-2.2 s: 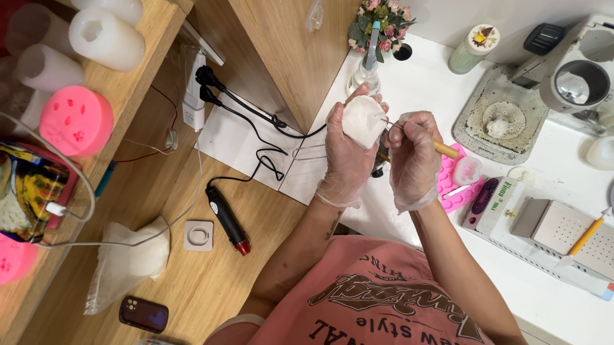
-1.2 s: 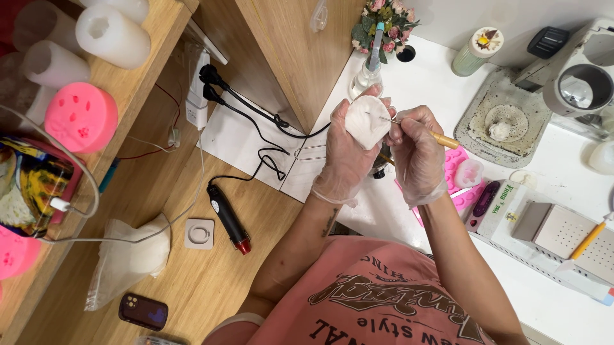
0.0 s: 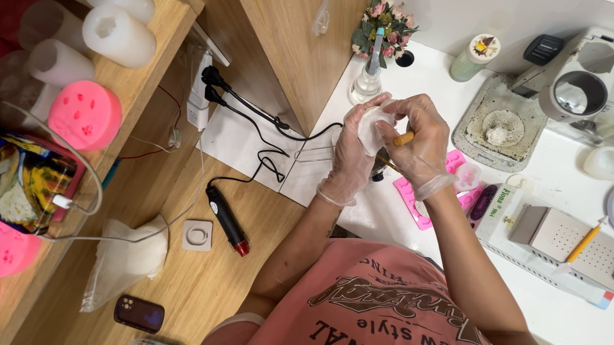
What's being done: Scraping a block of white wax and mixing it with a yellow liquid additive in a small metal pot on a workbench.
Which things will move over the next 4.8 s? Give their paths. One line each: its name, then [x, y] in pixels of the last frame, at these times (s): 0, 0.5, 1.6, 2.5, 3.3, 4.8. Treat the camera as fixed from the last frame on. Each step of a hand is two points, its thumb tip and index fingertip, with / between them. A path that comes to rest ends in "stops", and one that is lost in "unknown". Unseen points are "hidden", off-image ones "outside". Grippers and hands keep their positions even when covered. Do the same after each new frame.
white shell-shaped wax block: [374, 129] [371, 131] [357, 130] [354, 133] [371, 133] [367, 135]
wooden-handled needle tool: [400, 140] [398, 134] [418, 131] [436, 132] [423, 140] [385, 152]
left hand: [358, 106]/[384, 94] [356, 106]/[386, 100] [340, 110]/[361, 105] [336, 116]/[361, 109] [356, 112]/[386, 107] [352, 116]/[375, 118]
right hand: [378, 126]/[388, 112] [384, 118]/[391, 117] [390, 133]/[394, 129] [446, 107]/[410, 119] [410, 126]/[409, 135] [365, 159]/[376, 138]

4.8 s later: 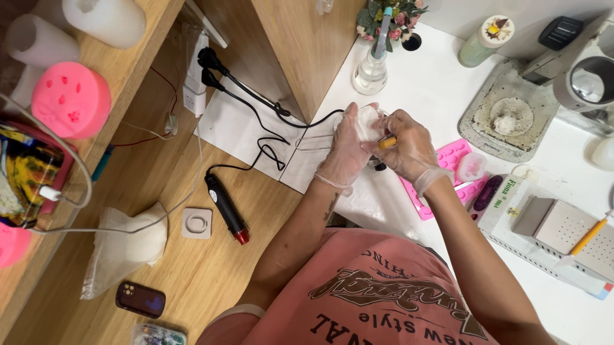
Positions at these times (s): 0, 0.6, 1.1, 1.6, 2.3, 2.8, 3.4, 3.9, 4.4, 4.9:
white shell-shaped wax block: [367, 125] [364, 127] [364, 128] [354, 129] [364, 133] [366, 132] [364, 128] [353, 127] [359, 131] [362, 132]
wooden-handled needle tool: [386, 143] [383, 142] [407, 121] [395, 125] [390, 127] [385, 139] [397, 144] [397, 126] [396, 123] [385, 133]
left hand: [352, 105]/[376, 106] [353, 105]/[376, 106] [347, 105]/[372, 107] [338, 110]/[365, 112] [357, 109]/[372, 115] [359, 108]/[375, 112] [350, 104]/[368, 107] [337, 105]/[364, 111] [346, 109]/[365, 114] [352, 110]/[368, 112]
right hand: [365, 150]/[377, 128] [375, 142]/[372, 132] [386, 116]/[385, 111] [381, 130]/[389, 131] [373, 130]/[371, 113] [374, 123]/[376, 118] [383, 129]/[387, 126] [383, 128]/[385, 124] [377, 125]/[381, 119] [375, 127]/[379, 123]

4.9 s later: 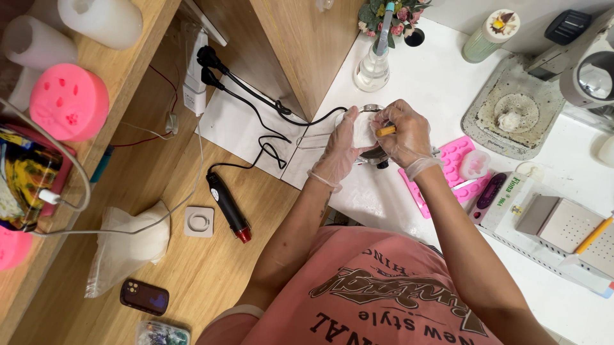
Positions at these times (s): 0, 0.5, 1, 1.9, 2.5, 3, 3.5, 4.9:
white shell-shaped wax block: [364, 130] [354, 123] [355, 121] [380, 128] [382, 127] stops
wooden-handled needle tool: [387, 131] [409, 128] [427, 109] [428, 106] [429, 108] [424, 112] [429, 110] [428, 104]
left hand: [354, 108]/[369, 110] [338, 101]/[364, 107] [339, 102]/[366, 97] [369, 101]/[401, 107] [371, 100]/[402, 106] stops
right hand: [377, 125]/[380, 121] [391, 123]/[396, 125] [414, 100]/[405, 105] [425, 96]/[426, 103] [424, 97]/[425, 104] [417, 102]/[421, 111] [428, 99]/[425, 107] [422, 94]/[425, 102]

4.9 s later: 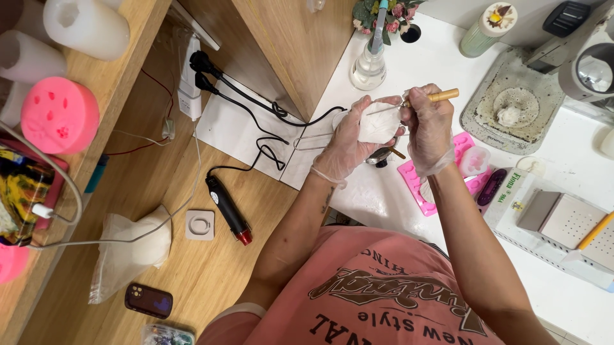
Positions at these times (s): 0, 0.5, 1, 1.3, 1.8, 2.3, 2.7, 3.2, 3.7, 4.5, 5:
white shell-shaped wax block: [379, 123] [379, 120] [378, 117] [360, 110] [354, 113] [354, 113] [355, 114] [355, 116] [357, 116] stops
wooden-handled needle tool: [422, 100] [420, 98] [419, 96] [433, 103] [372, 148] [370, 153] [371, 154] [375, 154] [374, 153] [377, 151] [382, 148]
left hand: [367, 95]/[398, 100] [367, 94]/[398, 98] [365, 89]/[396, 93] [358, 93]/[369, 85] [345, 92]/[356, 88] [341, 97]/[355, 91] [342, 97]/[356, 92] [344, 102]/[358, 93] [344, 100]/[359, 94] [350, 107]/[366, 97] [350, 94]/[370, 90]
right hand: [415, 90]/[419, 98] [411, 88]/[416, 95] [412, 85]/[414, 94] [420, 94]/[422, 93] [362, 142]/[369, 142] [359, 145]/[367, 143] [362, 147]/[370, 145] [367, 147]/[374, 147] [365, 144]/[373, 145] [369, 144]/[374, 145] [373, 142]/[380, 141]

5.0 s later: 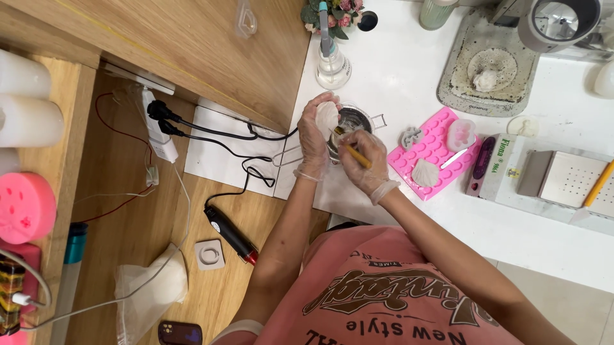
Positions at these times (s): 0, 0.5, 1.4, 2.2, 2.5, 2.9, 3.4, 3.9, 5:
white shell-shaped wax block: [327, 119] [325, 115] [329, 118] [300, 178] [299, 189] [304, 171] [299, 173] [290, 206] [303, 178]
wooden-handled needle tool: [352, 151] [356, 148] [377, 138] [360, 78] [366, 67] [342, 113] [378, 66] [358, 67] [346, 101]
left hand: [312, 103]/[331, 94] [307, 101]/[328, 93] [313, 100]/[333, 95] [276, 169]/[294, 154] [275, 180]/[292, 166] [282, 161]/[299, 147] [277, 162]/[295, 145] [265, 195]/[285, 182] [282, 163]/[300, 151]
right hand: [342, 147]/[348, 145] [347, 145]/[351, 140] [360, 126]/[361, 127] [357, 81]/[358, 78] [362, 72]/[364, 71] [348, 122]/[341, 115] [364, 83]/[360, 77] [353, 70]/[353, 65] [342, 119]/[348, 111]

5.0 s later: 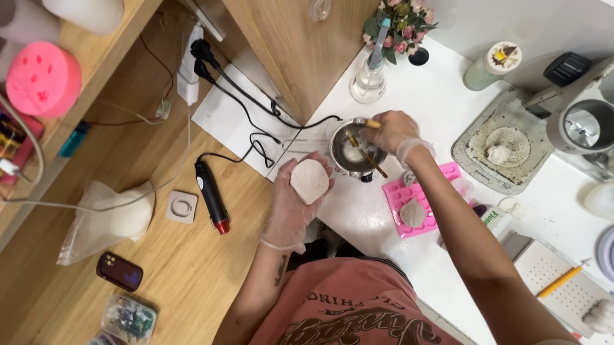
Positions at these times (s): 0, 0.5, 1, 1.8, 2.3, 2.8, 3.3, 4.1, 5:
white shell-shaped wax block: [309, 181] [301, 178] [309, 178] [339, 151] [347, 144] stops
wooden-handled needle tool: [373, 125] [393, 98] [386, 97] [391, 141] [370, 153] [372, 148] [372, 144] [367, 143] [365, 146]
left hand: [294, 160]/[316, 155] [284, 159]/[306, 154] [290, 160]/[311, 153] [329, 129]/[347, 127] [335, 123]/[355, 121] [337, 120]/[355, 122] [336, 118]/[359, 120] [344, 120]/[363, 130] [338, 115]/[363, 124]
right hand: [363, 140]/[371, 134] [391, 112]/[383, 103] [387, 100]/[386, 96] [376, 146]/[376, 140] [347, 152]/[351, 152] [361, 156]/[363, 144] [351, 145]/[352, 138] [357, 144]/[359, 135] [353, 152]/[362, 139]

